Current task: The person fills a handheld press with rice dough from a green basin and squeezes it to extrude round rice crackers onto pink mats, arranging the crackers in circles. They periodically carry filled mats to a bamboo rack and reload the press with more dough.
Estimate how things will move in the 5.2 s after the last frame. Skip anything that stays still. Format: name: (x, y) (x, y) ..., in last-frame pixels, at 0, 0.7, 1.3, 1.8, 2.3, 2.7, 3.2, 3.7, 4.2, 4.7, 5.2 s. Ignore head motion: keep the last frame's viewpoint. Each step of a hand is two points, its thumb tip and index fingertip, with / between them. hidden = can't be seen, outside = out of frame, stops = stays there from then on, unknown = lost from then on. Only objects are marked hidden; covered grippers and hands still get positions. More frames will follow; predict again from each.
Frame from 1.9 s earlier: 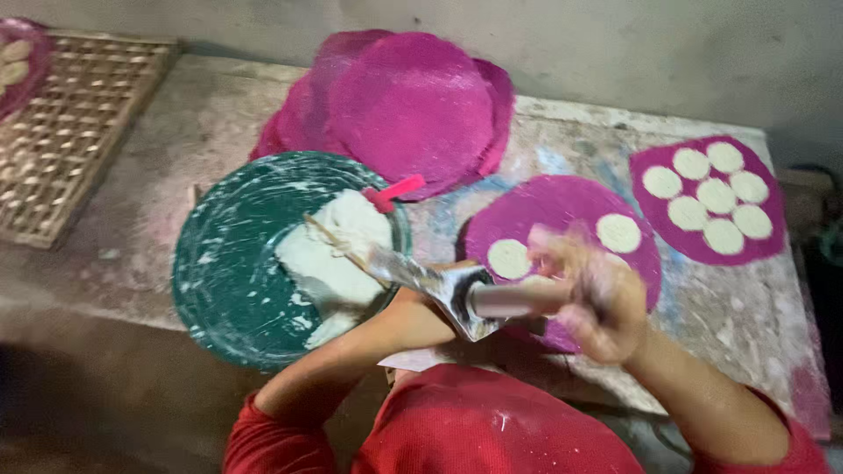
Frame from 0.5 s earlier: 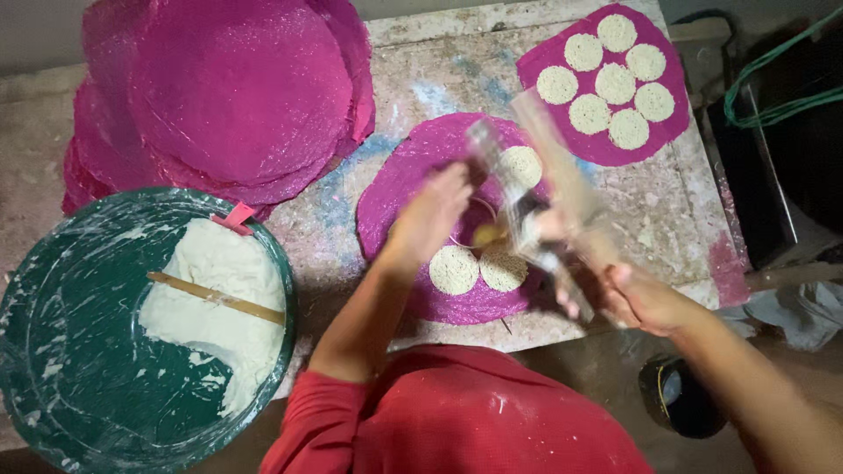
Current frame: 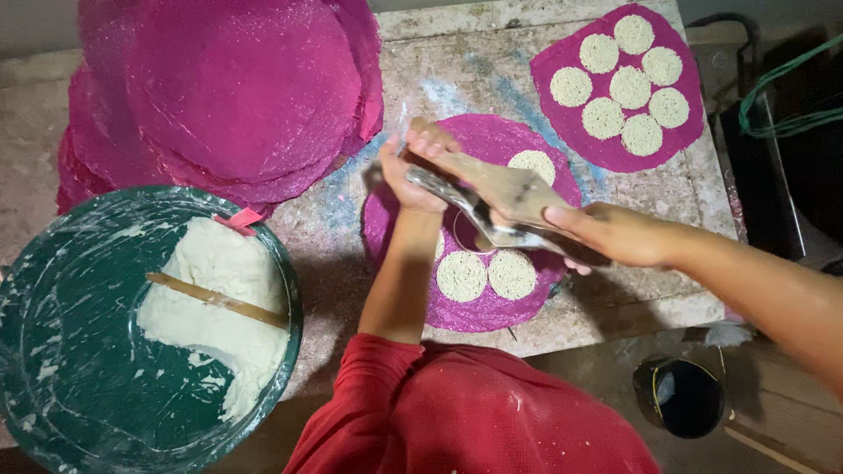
wooden dough press with brass nozzle: (507, 204) (498, 189) (501, 191) (485, 186) (650, 187) (663, 247) (643, 216) (704, 229) (666, 246) (634, 240) (456, 234)
thin white ring mold: (478, 230) (478, 230) (478, 230) (478, 230) (489, 231) (432, 248) (432, 248) (432, 248) (400, 289) (413, 264) (417, 256)
round pink mesh mat: (472, 221) (472, 221) (472, 221) (472, 221) (472, 221) (473, 226) (446, 219) (467, 231) stops
left hand: (394, 133)/(410, 140) (393, 114)/(407, 125) (393, 126)/(412, 134) (384, 119)/(406, 116) (491, 259)/(476, 180) (396, 156)/(383, 146) (358, 220)/(349, 194) (403, 277)/(349, 249) (424, 259)/(397, 198) (422, 268)/(409, 201) (317, 174)/(363, 186)
right hand: (554, 213)/(569, 262) (528, 207)/(544, 225) (532, 206)/(553, 238) (526, 213)/(537, 224) (673, 257)/(620, 240) (659, 297)/(610, 273) (646, 239)/(589, 207) (696, 274)/(692, 215) (658, 307)/(648, 246) (629, 306)/(600, 249) (495, 237)/(513, 275)

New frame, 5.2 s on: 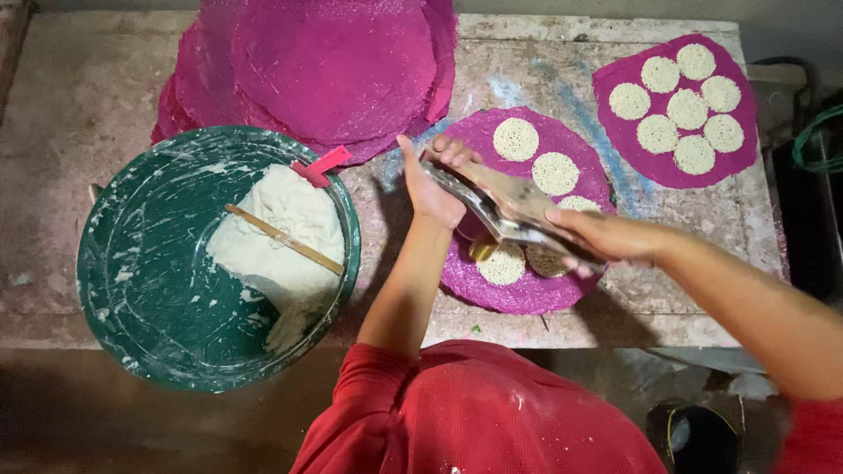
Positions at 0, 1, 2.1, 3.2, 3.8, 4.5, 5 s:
wooden dough press with brass nozzle: (514, 208) (470, 186) (322, 435) (153, 330) (145, 320) (200, 293) (188, 289)
flat wooden spatula: (285, 240) (285, 240) (285, 240) (314, 279) (283, 297) (201, 293) (223, 281)
left hand: (396, 135)/(437, 150) (363, 132)/(396, 153) (306, 445)/(322, 418) (189, 316)/(150, 315) (174, 304)/(123, 294) (227, 299)/(201, 272) (219, 288)/(189, 269)
right hand: (550, 217)/(559, 260) (509, 192)/(521, 201) (372, 422)/(392, 384) (345, 271)/(317, 265) (317, 289)/(312, 279) (289, 252)/(272, 248) (299, 259)/(285, 254)

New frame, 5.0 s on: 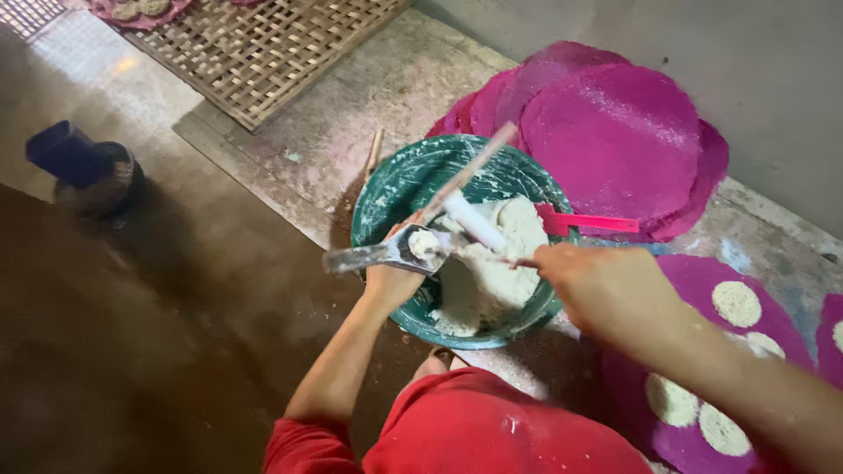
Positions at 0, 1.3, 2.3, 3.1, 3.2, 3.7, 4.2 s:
wooden dough press with brass nozzle: (424, 241) (657, 373) (730, 341) (725, 336) (727, 336) (832, 373) outside
thin white ring mold: (668, 342) (668, 342) (668, 342) (668, 342) (668, 342) (666, 342) (688, 301)
flat wooden spatula: (490, 257) (443, 301) stops
left hand: (445, 255)/(436, 228) (650, 403)/(635, 369) (669, 229)/(683, 250) (650, 256)/(643, 262) (653, 278)/(643, 266) (634, 361)/(678, 301) (673, 329)/(696, 252)
right hand: (561, 280)/(545, 268) (735, 455)/(791, 460) (774, 389)/(752, 431) (763, 379)/(736, 405) (761, 383)/(730, 402) outside/(787, 404) outside

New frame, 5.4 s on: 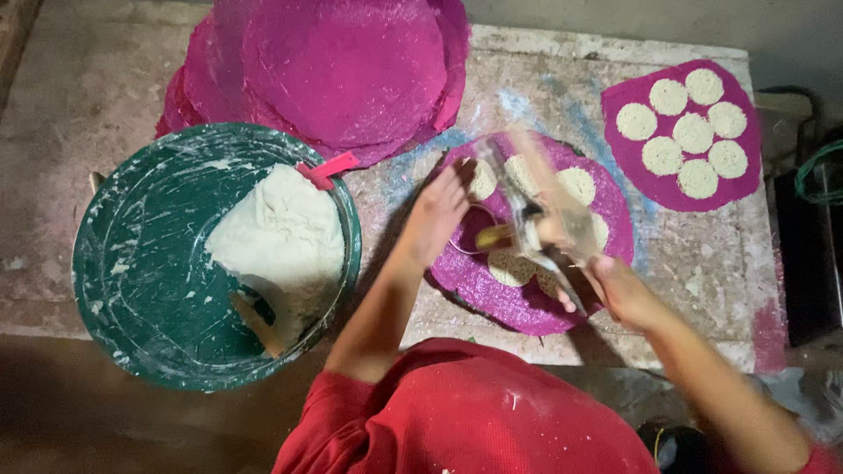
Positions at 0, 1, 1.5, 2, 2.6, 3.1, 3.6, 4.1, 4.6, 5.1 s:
wooden dough press with brass nozzle: (547, 226) (491, 199) (482, 209) (483, 192) (668, 200) (395, 114) (369, 124) stops
thin white ring mold: (472, 229) (472, 229) (472, 229) (472, 229) (472, 230) (398, 305) (395, 305) stops
round pink mesh mat: (529, 233) (529, 233) (529, 233) (529, 233) (529, 233) (529, 233) (529, 233) (534, 230) (736, 245) (706, 241)
dark round woven bamboo tray: hidden hidden hidden hidden hidden hidden hidden (461, 289) (461, 289) (525, 238)
left hand: (447, 195)/(469, 163) (398, 144)/(408, 156) (394, 153)/(403, 163) (387, 133)/(398, 146) (481, 259)/(462, 193) (415, 327)/(380, 276) (409, 277)/(398, 244) (441, 212)/(435, 210) (677, 181)/(663, 177) (472, 201)/(472, 190)
right hand: (593, 253)/(561, 280) (518, 217)/(547, 228) (515, 219)/(535, 247) (514, 200)/(528, 211) (698, 257)/(644, 243) (394, 153)/(426, 116) (570, 138)/(597, 116) (633, 189)/(641, 189) outside (570, 158)/(576, 139)

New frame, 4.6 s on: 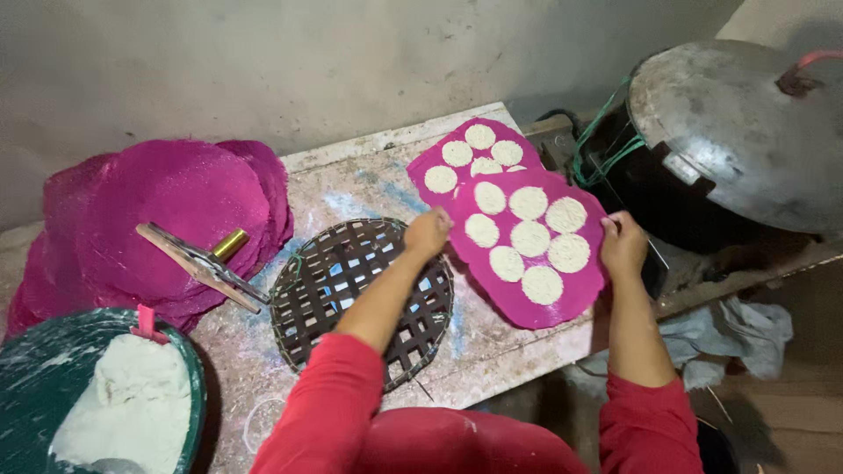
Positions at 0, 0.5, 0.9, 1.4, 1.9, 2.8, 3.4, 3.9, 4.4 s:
wooden dough press with brass nozzle: (205, 266) (205, 266) (198, 265) (360, 187) (510, 238) (534, 262) outside outside outside
round pink mesh mat: (529, 245) (511, 250) stops
round pink mesh mat: (171, 221) (171, 221) (171, 221) (170, 221) (166, 216) (365, 277) (328, 302) stops
dark round woven bamboo tray: (362, 303) (352, 311) (333, 318) stops
left hand: (463, 215)/(455, 216) (305, 297)/(302, 288) (255, 352)/(250, 341) (223, 245)/(196, 224) (227, 228)/(219, 232) (411, 338)/(409, 330) outside/(237, 458) outside outside
right hand: (600, 205)/(605, 204) (363, 233)/(359, 218) (202, 300)/(224, 261) (364, 236)/(378, 224) (500, 286)/(508, 283) (523, 316)/(530, 301) (301, 463)/(259, 412) outside (76, 380)/(19, 404)

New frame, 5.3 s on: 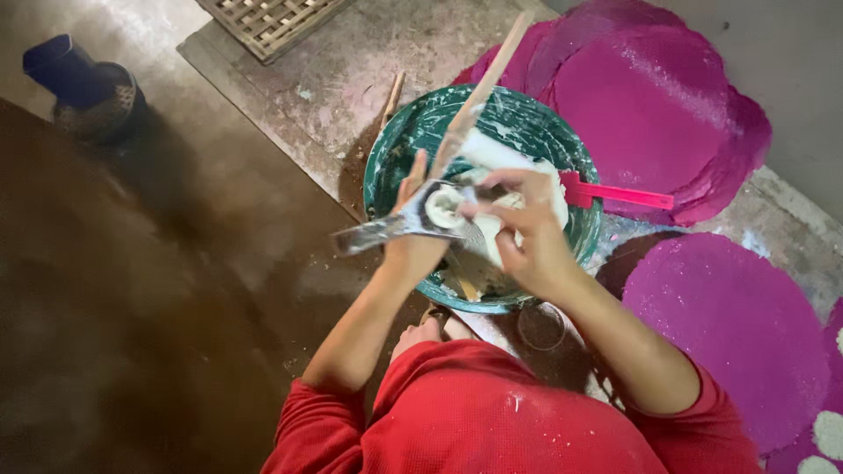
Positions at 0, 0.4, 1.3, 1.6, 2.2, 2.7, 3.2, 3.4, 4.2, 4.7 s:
wooden dough press with brass nozzle: (439, 200) (408, 206) (404, 197) (455, 217) (457, 222) (450, 214) (452, 217) (424, 180) (399, 123) (663, 321)
flat wooden spatula: (464, 280) (471, 280) (489, 280) (549, 227) (532, 224) (518, 212) (490, 234) (509, 186) (485, 238) (476, 255)
left hand: (467, 216)/(438, 172) (435, 209)/(412, 180) (434, 200)/(407, 165) (471, 237)/(469, 179) (477, 233)/(479, 197) (468, 231)/(473, 186) (469, 234)/(469, 190) (454, 186)/(444, 139) (427, 149)/(415, 123) (620, 341)/(629, 314)
right hand: (504, 227)/(477, 199) (460, 244)/(464, 247) (518, 290)/(500, 281) (580, 234)/(573, 224) (604, 245)/(591, 232) (600, 241)/(583, 227) (531, 247)/(518, 230) (555, 229)/(539, 196) (502, 257)/(487, 228) (818, 375)/outside

